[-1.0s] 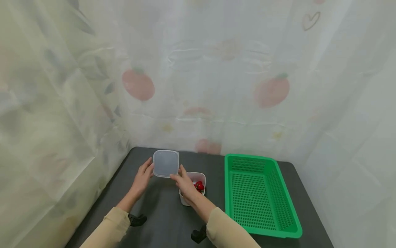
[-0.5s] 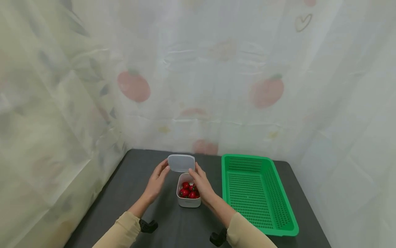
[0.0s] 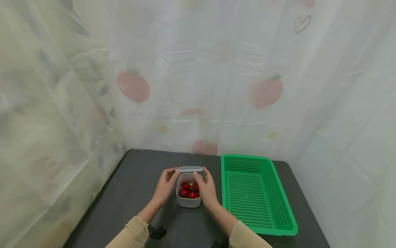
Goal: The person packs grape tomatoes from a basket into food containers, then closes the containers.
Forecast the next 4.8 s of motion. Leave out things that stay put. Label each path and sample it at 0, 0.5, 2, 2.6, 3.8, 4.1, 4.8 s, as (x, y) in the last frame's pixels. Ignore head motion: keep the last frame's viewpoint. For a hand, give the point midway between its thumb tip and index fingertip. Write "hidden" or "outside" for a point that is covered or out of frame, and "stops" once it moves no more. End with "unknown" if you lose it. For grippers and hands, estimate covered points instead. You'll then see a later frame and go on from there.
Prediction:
translucent square plastic lid: (190, 169) (191, 175) (190, 185) stops
left hand: (172, 171) (175, 178) (175, 190) (175, 190) (177, 187) stops
right hand: (195, 171) (196, 176) (194, 192) stops

